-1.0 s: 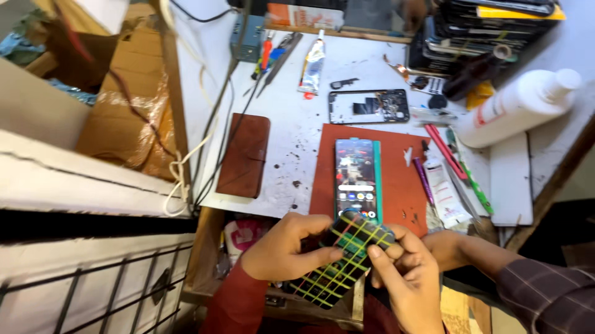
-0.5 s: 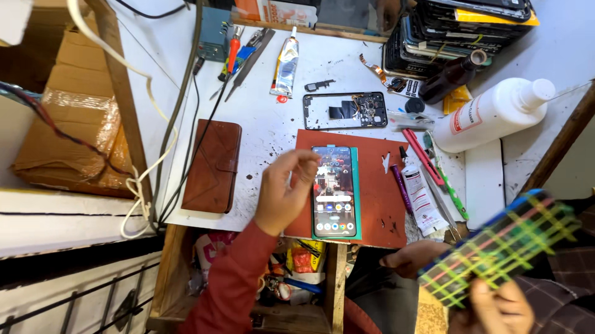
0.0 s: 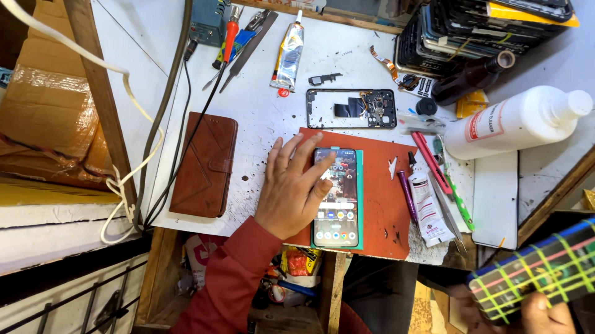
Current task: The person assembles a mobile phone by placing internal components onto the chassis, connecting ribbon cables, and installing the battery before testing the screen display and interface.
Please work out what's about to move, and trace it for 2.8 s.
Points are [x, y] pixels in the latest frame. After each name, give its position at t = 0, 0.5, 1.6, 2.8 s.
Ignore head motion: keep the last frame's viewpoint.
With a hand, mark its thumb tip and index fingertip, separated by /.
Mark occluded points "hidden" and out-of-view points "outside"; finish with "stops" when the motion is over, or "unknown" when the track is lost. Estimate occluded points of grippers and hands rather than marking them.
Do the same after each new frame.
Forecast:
left hand: [330, 182]/[331, 155] [317, 174]/[328, 159] [328, 211]/[329, 219] [316, 200]/[314, 200]
right hand: [538, 299]/[515, 276] [555, 274]/[512, 260] [421, 215]/[392, 208] [420, 207]/[390, 207]

